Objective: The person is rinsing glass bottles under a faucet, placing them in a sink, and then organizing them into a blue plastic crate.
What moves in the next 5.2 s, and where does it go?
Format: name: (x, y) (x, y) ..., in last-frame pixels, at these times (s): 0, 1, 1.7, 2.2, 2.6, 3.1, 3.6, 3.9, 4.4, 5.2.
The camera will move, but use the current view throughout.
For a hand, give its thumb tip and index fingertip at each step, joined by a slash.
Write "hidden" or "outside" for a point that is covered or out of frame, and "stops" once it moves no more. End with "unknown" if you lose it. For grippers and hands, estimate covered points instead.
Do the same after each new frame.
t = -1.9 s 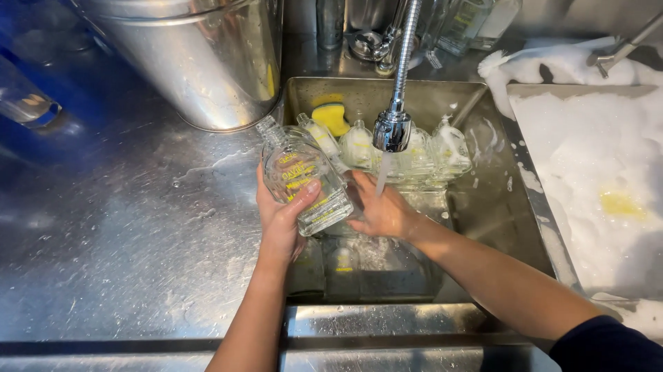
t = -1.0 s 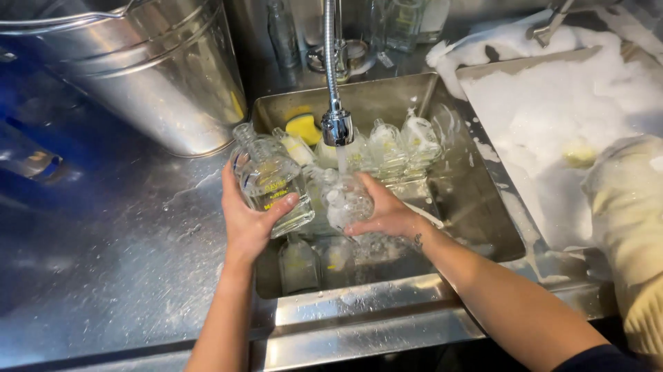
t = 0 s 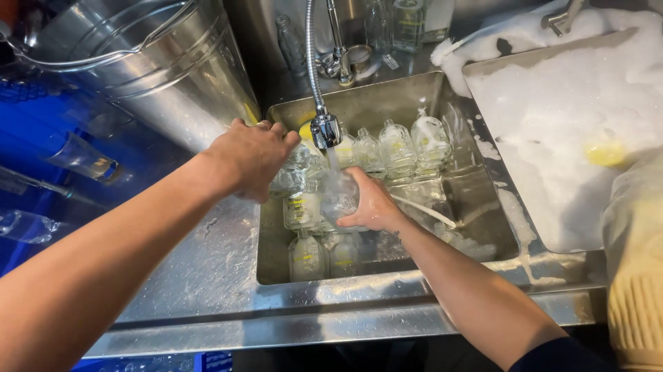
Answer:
pair of clear glass bottles with yellow lettering: (294, 168) (299, 166) (299, 169) (298, 167) (297, 165) (299, 165) (254, 160) (239, 169) (232, 162) (276, 201)
pair of soapy clear glass bottles: (339, 196) (342, 195) (343, 195) (342, 195) (343, 196) (344, 196) (353, 193) stops
left hand: (256, 190)/(282, 150) (265, 179)/(295, 142) (264, 179)/(295, 144) (264, 179)/(294, 140) (262, 178)/(292, 138) (269, 179)/(301, 139) (282, 183)/(310, 171) (271, 193)/(294, 180) (270, 183)/(283, 175) (237, 220)/(288, 163)
right hand: (336, 227)/(343, 174) (340, 227)/(345, 180) (341, 226)/(346, 178) (343, 227)/(348, 178) (344, 226)/(349, 180) (343, 225)/(348, 176) (343, 209)/(362, 165) (340, 207)/(361, 161) (334, 210)/(356, 167) (335, 209)/(358, 166)

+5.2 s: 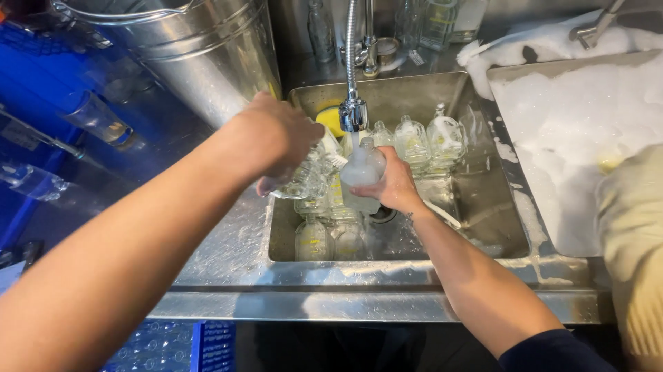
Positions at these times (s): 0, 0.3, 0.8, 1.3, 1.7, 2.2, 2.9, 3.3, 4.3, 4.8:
pair of clear glass bottles with yellow lettering: (296, 174) (263, 165) (267, 145) (260, 142) stops
pair of soapy clear glass bottles: (363, 176) (360, 167) (357, 167) (356, 169) (358, 169) (359, 169) (358, 170) (358, 172) (359, 174) (350, 181)
left hand: (258, 187)/(311, 139) (273, 190)/(270, 128) (267, 152)/(262, 130) (259, 143)/(264, 142) (247, 137)/(263, 132) (246, 135)/(267, 130) (247, 134)/(265, 129) (251, 135)/(263, 131) (251, 131)/(264, 132) (253, 136)/(267, 136)
right hand: (348, 192)/(374, 152) (347, 187)/(374, 147) (342, 188)/(370, 150) (344, 188)/(371, 150) (345, 188)/(371, 149) (347, 187)/(373, 147) (347, 186)/(372, 147) (346, 186)/(372, 148) (352, 187)/(373, 149) (337, 200)/(361, 159)

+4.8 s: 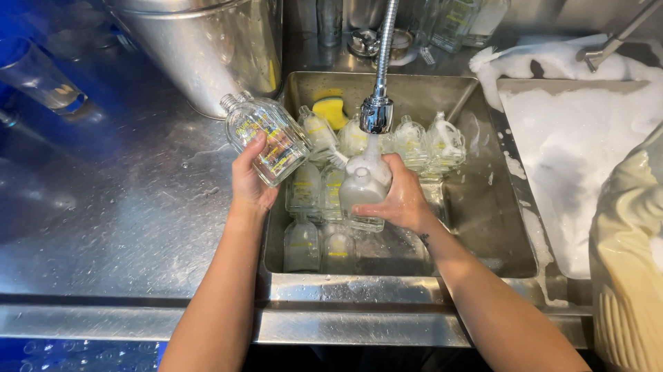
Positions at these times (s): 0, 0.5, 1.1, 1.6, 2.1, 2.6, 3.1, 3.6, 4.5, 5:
pair of clear glass bottles with yellow lettering: (267, 137) (269, 137) (269, 137) (270, 138) (270, 137) (270, 136) (270, 135) (269, 136) (281, 137) (285, 136)
pair of soapy clear glass bottles: (365, 191) (366, 191) (365, 190) (367, 198) (368, 202) (370, 201) (370, 202) (369, 203) (356, 173) (359, 177)
left hand: (262, 132)/(272, 132) (264, 133)/(275, 130) (268, 133)/(275, 131) (270, 132)/(275, 132) (270, 132)/(275, 134) (270, 133)/(274, 135) (269, 131)/(274, 134) (269, 131)/(274, 131) (275, 135)/(283, 137) (267, 129)/(287, 118)
right hand: (351, 212)/(377, 167) (355, 213)/(381, 166) (356, 211)/(380, 167) (357, 217)/(378, 172) (359, 221)/(373, 175) (363, 219)/(377, 176) (361, 222)/(374, 175) (361, 221)/(374, 174) (367, 144)/(352, 150) (374, 139)/(354, 151)

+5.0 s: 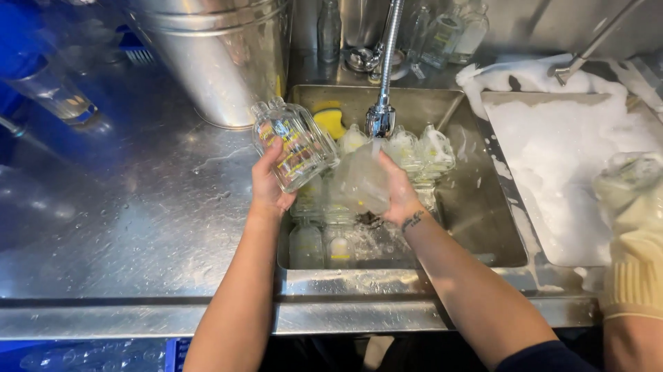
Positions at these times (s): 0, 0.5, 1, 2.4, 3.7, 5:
pair of clear glass bottles with yellow lettering: (294, 143) (341, 184) (373, 192) (371, 191) (370, 192) (364, 189)
pair of soapy clear glass bottles: (362, 180) (424, 166) (451, 147) (448, 155) (457, 159) (452, 157)
left hand: (280, 135)/(295, 127) (355, 183)/(325, 150) (390, 215)/(363, 160) (385, 215)/(363, 160) (386, 214)/(363, 161) (381, 201)/(351, 155)
right hand: (376, 145)/(355, 157) (447, 152)/(422, 155) (482, 148)/(452, 149) (478, 147)/(444, 146) (482, 160)/(441, 157) (483, 154)/(450, 156)

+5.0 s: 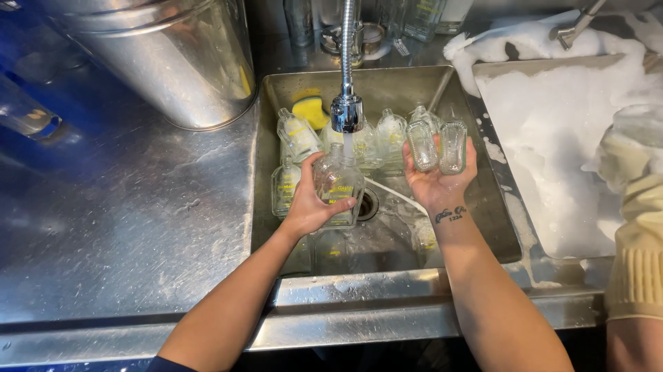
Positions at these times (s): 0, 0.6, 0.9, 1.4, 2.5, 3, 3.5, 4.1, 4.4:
pair of soapy clear glass bottles: (436, 145) (436, 143) (436, 143) (435, 143) (435, 143) (431, 144) (454, 138) (456, 139) (444, 136)
left hand: (357, 201)/(324, 152) (358, 200)/(325, 152) (356, 200)/(323, 152) (357, 201)/(325, 153) (360, 202)/(326, 151) (358, 201)/(325, 153) (359, 204)/(328, 153) (361, 215)/(334, 156) (362, 207)/(334, 155)
right hand: (469, 140)/(435, 144) (469, 139)/(434, 142) (469, 140)/(433, 141) (468, 139)/(432, 142) (468, 138)/(433, 141) (462, 136)/(428, 141) (480, 134)/(429, 113) (489, 136)/(439, 110) (482, 129)/(451, 116)

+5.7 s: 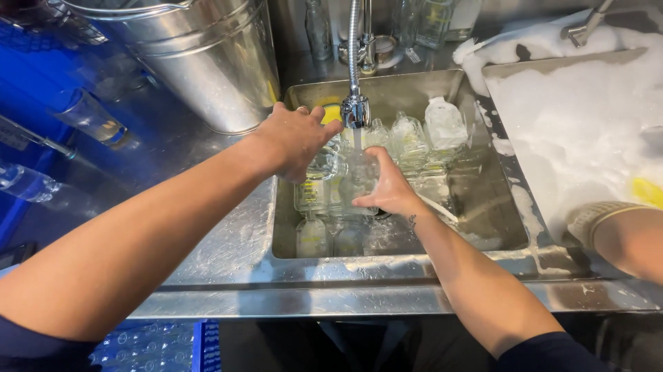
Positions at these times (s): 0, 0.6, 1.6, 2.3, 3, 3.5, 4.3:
pair of clear glass bottles with yellow lettering: (321, 162) (328, 156) (326, 155) (324, 155) (320, 154) (313, 141) (303, 131)
left hand: (291, 170)/(331, 133) (301, 160)/(342, 128) (303, 163)/(345, 127) (298, 170)/(340, 128) (308, 171)/(347, 126) (311, 168)/(351, 130) (333, 160)/(355, 152)

